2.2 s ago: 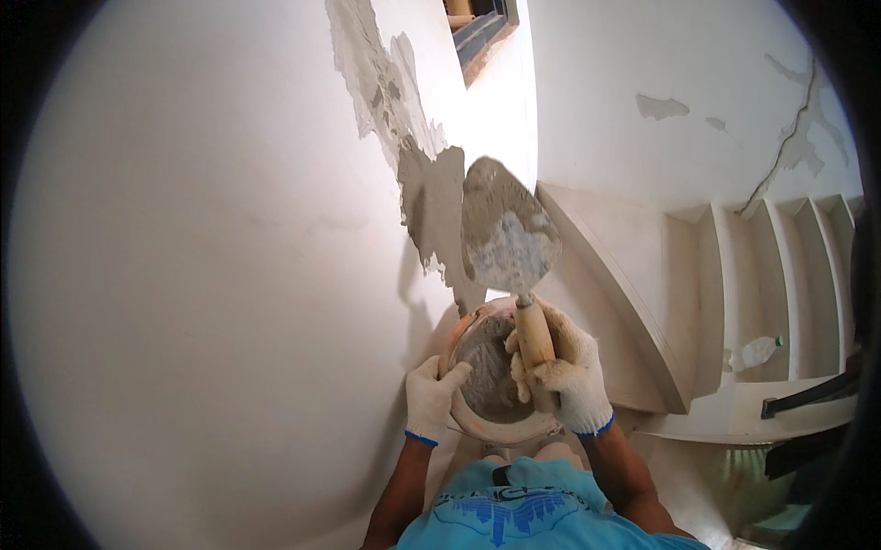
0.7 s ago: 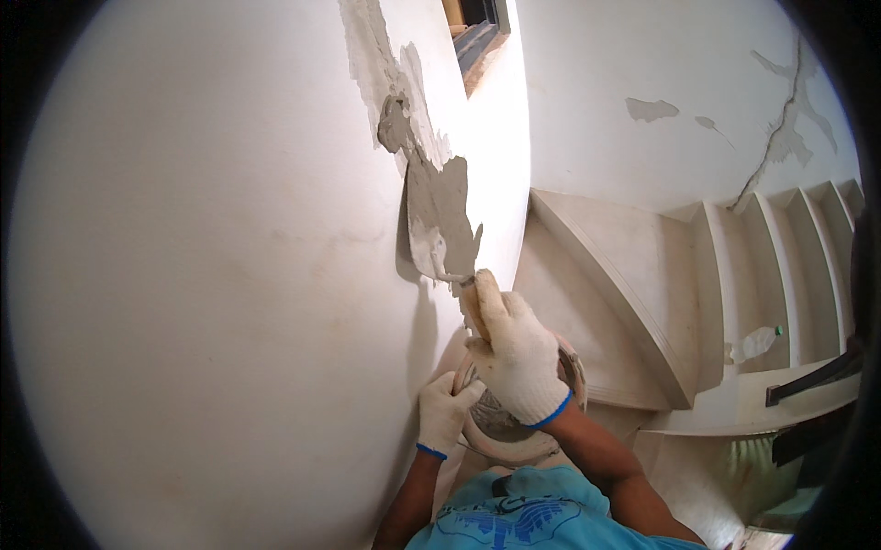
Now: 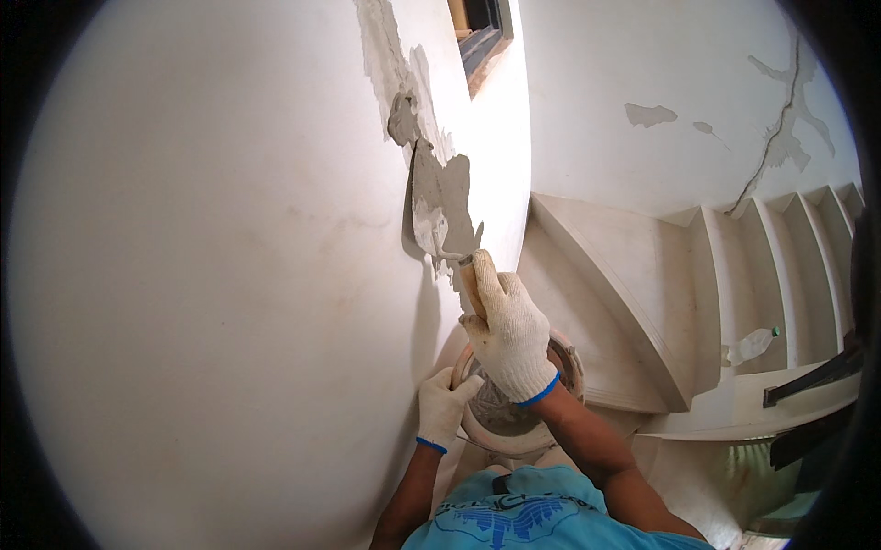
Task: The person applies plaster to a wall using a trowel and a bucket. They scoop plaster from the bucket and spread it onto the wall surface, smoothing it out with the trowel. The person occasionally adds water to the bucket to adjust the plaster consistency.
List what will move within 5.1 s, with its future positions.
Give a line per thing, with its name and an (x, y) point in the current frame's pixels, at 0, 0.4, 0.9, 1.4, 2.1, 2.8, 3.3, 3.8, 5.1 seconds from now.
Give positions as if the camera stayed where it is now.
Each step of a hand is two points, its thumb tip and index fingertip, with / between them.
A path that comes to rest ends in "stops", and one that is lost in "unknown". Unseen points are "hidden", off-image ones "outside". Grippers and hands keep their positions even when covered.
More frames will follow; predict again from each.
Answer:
metal trowel with wooden handle: (440, 231) (449, 246) (430, 194) (431, 190) (442, 245) (443, 243) (445, 234) (423, 199) (442, 236)
right hand: (475, 321)/(481, 255) (507, 335)/(506, 267) (488, 299)/(489, 230) (476, 282)/(481, 224) (486, 335)/(487, 269) (492, 333)/(494, 265) (494, 322)/(494, 261) (476, 296)/(474, 235) (492, 316)/(492, 259)

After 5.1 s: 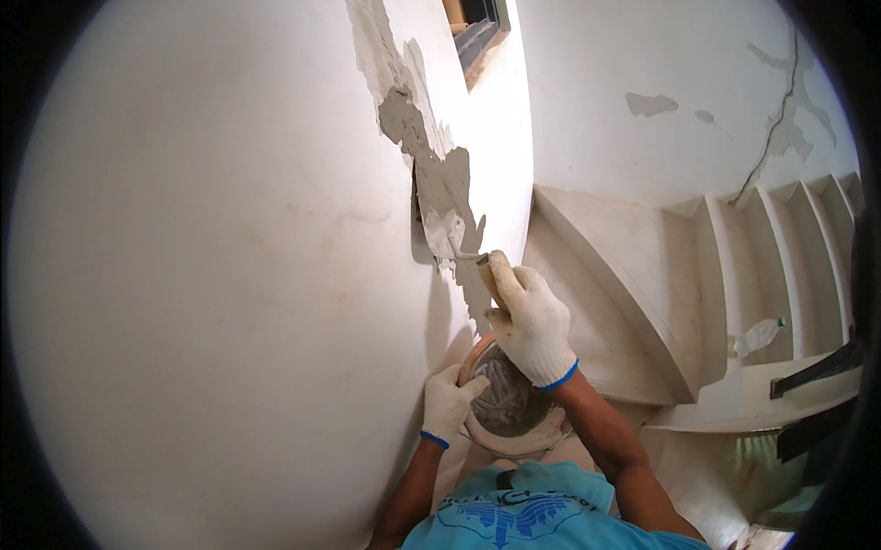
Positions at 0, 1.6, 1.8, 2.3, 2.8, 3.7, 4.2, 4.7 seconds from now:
metal trowel with wooden handle: (446, 231) (443, 200) (440, 183) (449, 203) (452, 213) (457, 258) (587, 375) (552, 404)
orange plaster bucket: (512, 395) (517, 398) (519, 398) (512, 398) (512, 398) (514, 399) (524, 394) (534, 394)
left hand: (486, 379)/(480, 381) (487, 384)/(483, 380) (488, 384)/(485, 380) (487, 384)/(482, 383) (487, 386)/(481, 386) (487, 385)/(483, 386) (489, 382)/(477, 390) (507, 382)/(497, 379)
right hand: (498, 310)/(497, 253) (495, 290)/(496, 227) (492, 278)/(495, 210) (500, 294)/(502, 236) (494, 305)/(500, 243) (516, 338)/(512, 277) (641, 423)/(625, 387) (603, 399)/(593, 393)

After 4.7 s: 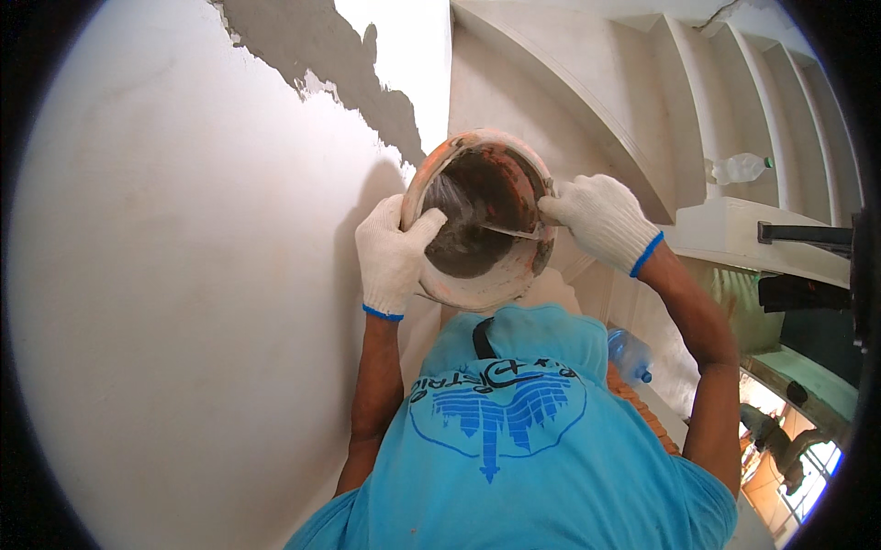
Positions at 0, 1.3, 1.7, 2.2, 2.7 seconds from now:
metal trowel with wooden handle: (507, 230) (499, 257) (520, 243) (422, 62) (307, 28)
orange plaster bucket: (479, 220) (477, 223) (469, 210) (458, 229) (459, 236)
left hand: (439, 212)/(427, 210) (438, 209)/(429, 213) (414, 208)/(407, 222) (413, 222)/(404, 234) (416, 223)/(410, 233)
right hand: (571, 218)/(556, 211) (570, 245)/(537, 228) (589, 266)/(556, 243) (489, 183)/(464, 111) (401, 121)/(389, 33)

